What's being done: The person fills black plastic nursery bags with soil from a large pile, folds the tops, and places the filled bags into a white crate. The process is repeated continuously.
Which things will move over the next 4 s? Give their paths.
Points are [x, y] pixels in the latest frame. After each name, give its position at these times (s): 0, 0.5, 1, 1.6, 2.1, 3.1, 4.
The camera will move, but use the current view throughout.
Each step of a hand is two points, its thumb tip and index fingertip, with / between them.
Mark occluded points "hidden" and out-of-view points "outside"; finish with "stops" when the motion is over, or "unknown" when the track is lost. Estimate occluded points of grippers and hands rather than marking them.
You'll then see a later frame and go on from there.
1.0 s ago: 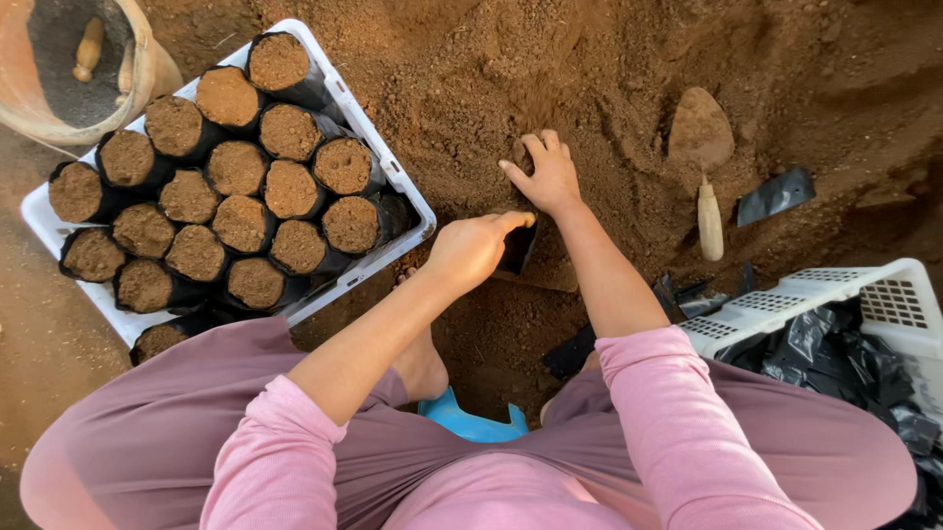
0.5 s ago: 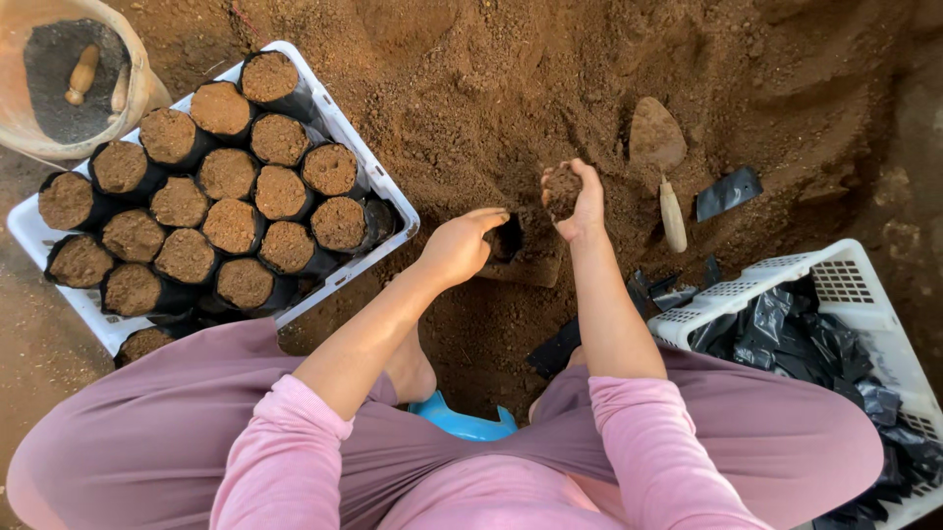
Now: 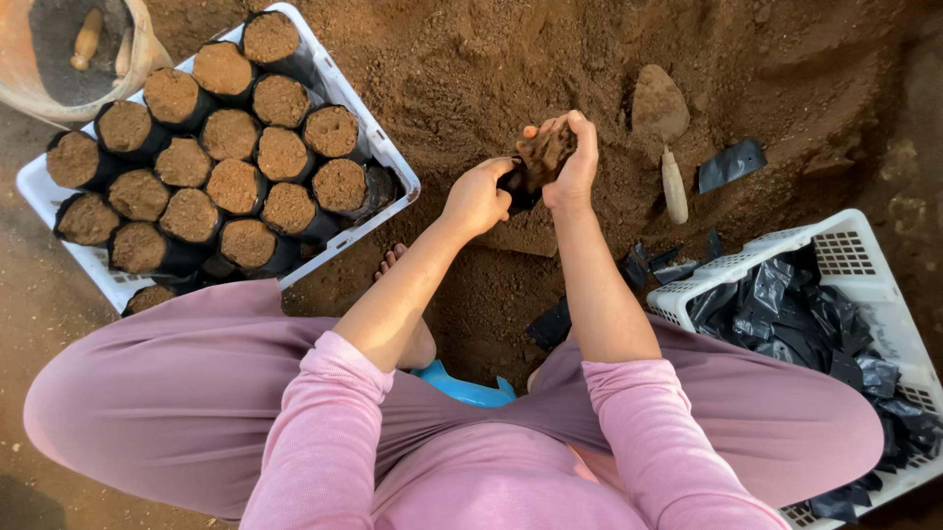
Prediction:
black plastic nursery bag: [519, 187] [505, 198] [502, 192] [527, 214] [515, 205] [543, 212] [618, 221]
left hand: [502, 197]/[516, 167] [491, 203]/[505, 169] [453, 191]/[451, 170] [468, 183]/[500, 168] [438, 164]/[505, 165] [476, 169]/[528, 163] [543, 272]/[553, 233]
right hand: [575, 117]/[562, 129] [536, 153]/[546, 144] [489, 211]/[500, 204] [525, 206]/[530, 207] [518, 194]/[527, 194] [545, 201]/[538, 199] [627, 204]/[628, 207]

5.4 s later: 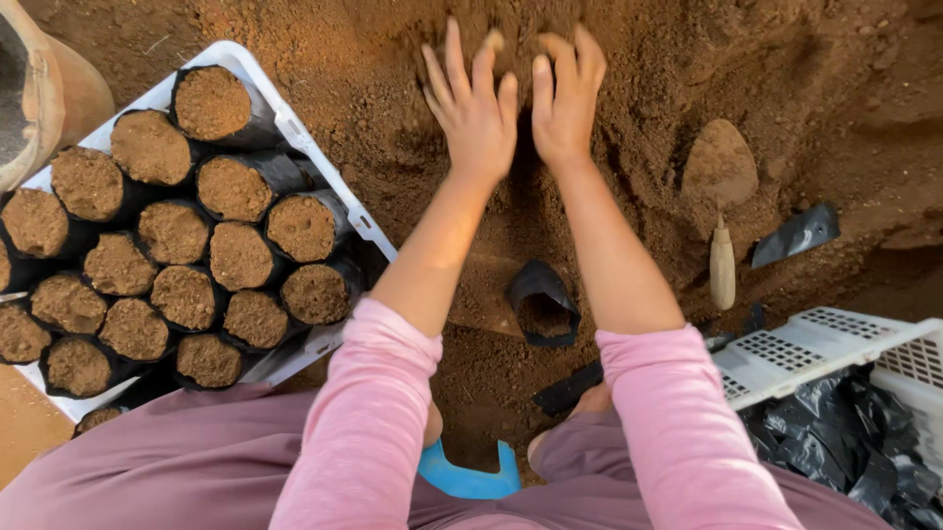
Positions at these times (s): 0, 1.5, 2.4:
black plastic nursery bag: [542, 303] [565, 284] [554, 272]
left hand: [509, 79]/[491, 42] [532, 272]/[566, 265] [532, 275]/[537, 245]
right hand: [541, 59]/[546, 39] [699, 243]/[663, 225] [612, 204]/[603, 213]

